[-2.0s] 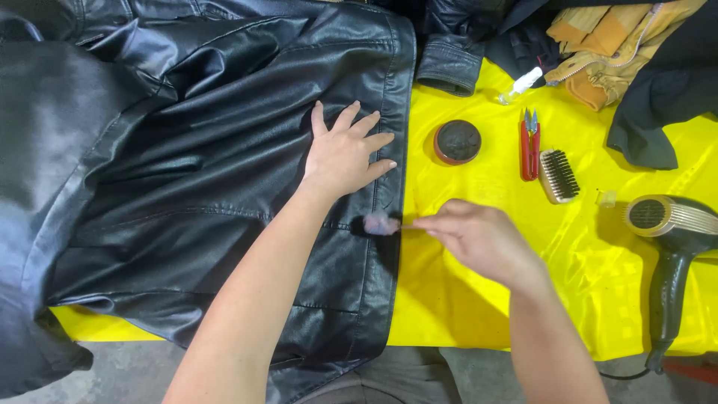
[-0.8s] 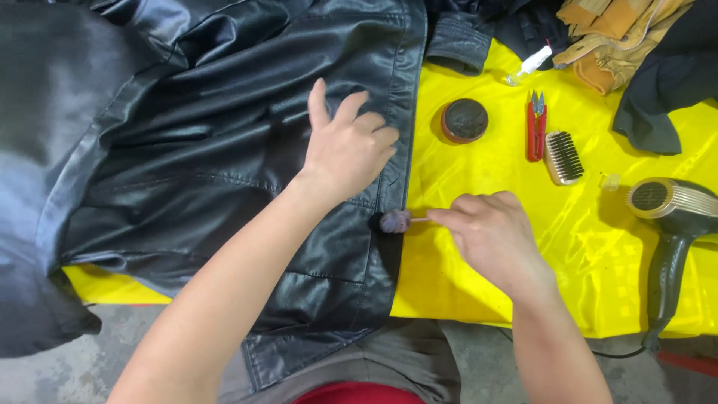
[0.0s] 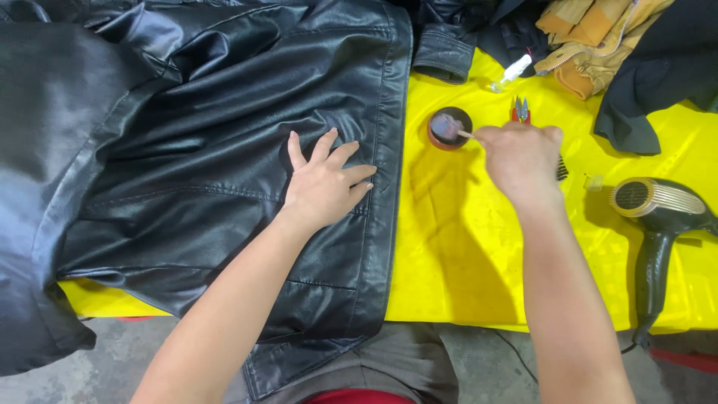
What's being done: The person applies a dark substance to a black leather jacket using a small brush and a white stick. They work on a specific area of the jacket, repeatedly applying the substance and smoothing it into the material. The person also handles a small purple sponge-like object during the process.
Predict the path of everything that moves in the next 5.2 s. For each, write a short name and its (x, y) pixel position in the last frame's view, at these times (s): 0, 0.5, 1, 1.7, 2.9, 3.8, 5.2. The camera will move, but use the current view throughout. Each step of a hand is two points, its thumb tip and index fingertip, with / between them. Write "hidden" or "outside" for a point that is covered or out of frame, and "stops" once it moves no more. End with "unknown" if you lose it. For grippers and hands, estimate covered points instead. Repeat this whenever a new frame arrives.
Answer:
purple sponge dauber with wooden handle: (452, 129) (411, 195) (380, 218) (394, 239) (405, 200) (393, 207) (395, 240)
right hand: (481, 139)/(481, 134) (454, 190)/(440, 191) (424, 230)/(405, 217) (436, 245)/(424, 242) (446, 209)/(432, 203) (432, 217)/(418, 210) (440, 246)/(426, 244)

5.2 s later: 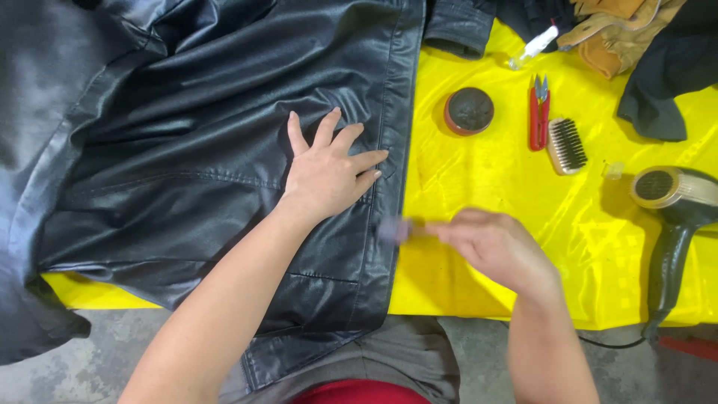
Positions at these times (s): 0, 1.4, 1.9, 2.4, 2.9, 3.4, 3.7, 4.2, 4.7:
purple sponge dauber with wooden handle: (401, 230) (476, 117) (409, 212) (476, 158) (499, 158) stops
small clear spray bottle with white top: (534, 47) (534, 47) (534, 47) (534, 47) (534, 47) (553, 50) (448, 181) (405, 215) (403, 212)
right hand: (449, 238)/(433, 235) (508, 149)/(500, 133) (457, 219)/(441, 211) (508, 188)/(498, 172) (554, 99)/(565, 87) (545, 48)/(552, 36) (443, 193)/(446, 160) (394, 216)/(385, 199) (393, 210)/(388, 197)

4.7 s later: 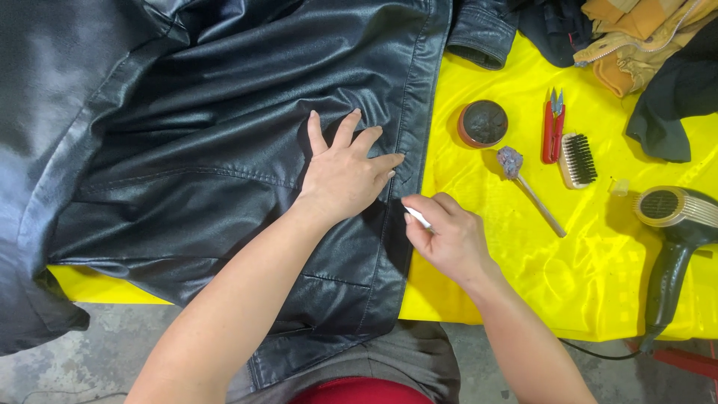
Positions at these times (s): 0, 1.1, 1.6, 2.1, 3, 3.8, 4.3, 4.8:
small clear spray bottle with white top: (418, 218) (438, 229) (431, 200) (449, 214) (430, 193) (413, 246) (438, 267) (441, 235)
right hand: (408, 215)/(404, 202) (421, 229)/(415, 211) (418, 199)/(409, 185) (433, 213)/(427, 201) (418, 191)/(413, 178) (395, 241)/(387, 228) (419, 262)/(415, 251) (424, 230)/(419, 223)

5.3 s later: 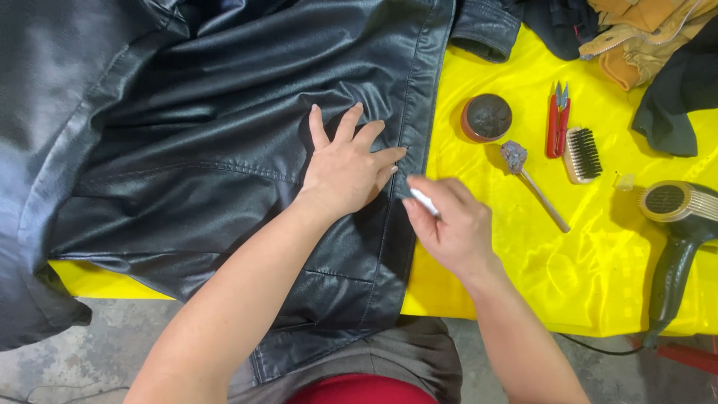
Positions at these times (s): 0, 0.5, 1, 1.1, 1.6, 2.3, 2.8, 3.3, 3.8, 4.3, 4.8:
small clear spray bottle with white top: (425, 202) (429, 186) (448, 190) (454, 189) (451, 189) (423, 177) (438, 178) (449, 191) (440, 234) (407, 263) (418, 239)
right hand: (408, 198)/(407, 183) (409, 180)/(407, 169) (430, 186)/(430, 171) (433, 184)/(438, 169) (434, 187)/(436, 172) (416, 175)/(410, 159) (429, 178)/(422, 160) (441, 190)/(437, 176) (433, 234)/(421, 218) (400, 257)/(386, 247) (408, 236)/(398, 221)

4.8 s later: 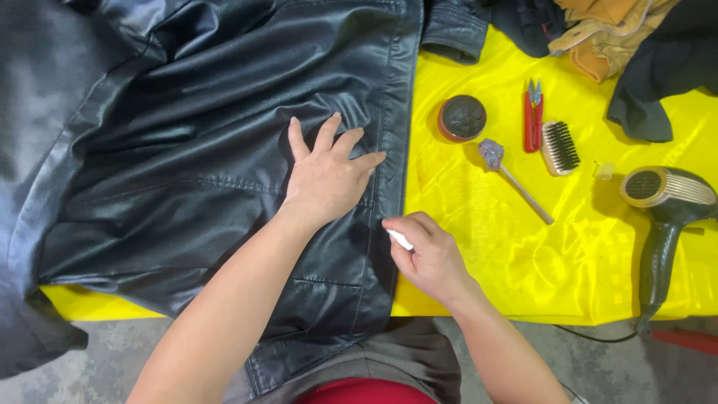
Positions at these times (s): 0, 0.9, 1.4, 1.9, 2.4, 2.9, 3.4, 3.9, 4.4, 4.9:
purple sponge dauber with wooden handle: (496, 160) (496, 160) (496, 160) (496, 160) (496, 160) (496, 160) (496, 160) (479, 180) (438, 240) (432, 242)
small clear spray bottle with white top: (402, 240) (394, 218) (411, 213) (583, 91) (535, 54) (535, 58) stops
left hand: (367, 170)/(378, 160) (369, 166)/(379, 160) (369, 166)/(378, 158) (372, 172)/(382, 156) (371, 172)/(381, 156) (369, 172)/(380, 156) (369, 165)/(379, 160) (399, 193)/(409, 168) (432, 249)/(440, 217) (439, 251)/(438, 214)
right hand: (393, 239)/(382, 225) (396, 219)/(385, 205) (401, 212)/(393, 196) (569, 95)/(577, 72) (524, 53)/(537, 42) (517, 68)/(550, 33) (525, 164)/(539, 143) (512, 212)/(512, 206) (480, 245)/(480, 241) (450, 268)/(444, 266)

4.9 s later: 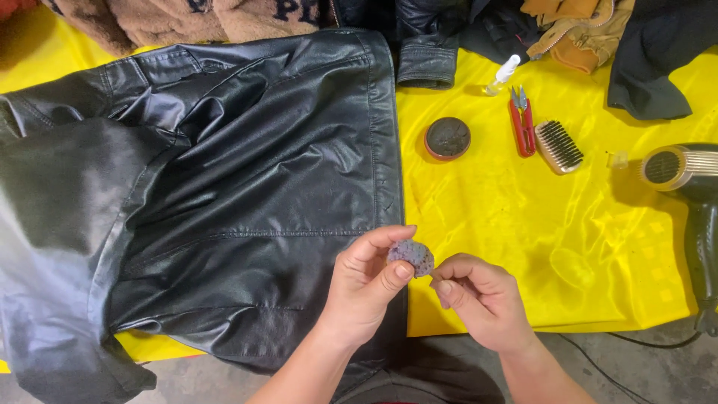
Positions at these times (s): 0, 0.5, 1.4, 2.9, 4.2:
purple sponge dauber with wooden handle: (416, 261) (402, 256) (385, 274) (392, 255) (383, 234)
left hand: (409, 269)/(410, 235) (397, 255)/(410, 237) (373, 266)/(396, 265) (387, 267)/(411, 254) (377, 234)/(393, 227)
right hand: (440, 284)/(436, 283) (420, 289)/(413, 286) (410, 298)/(396, 315) (406, 284)/(404, 298) (408, 274)/(399, 270)

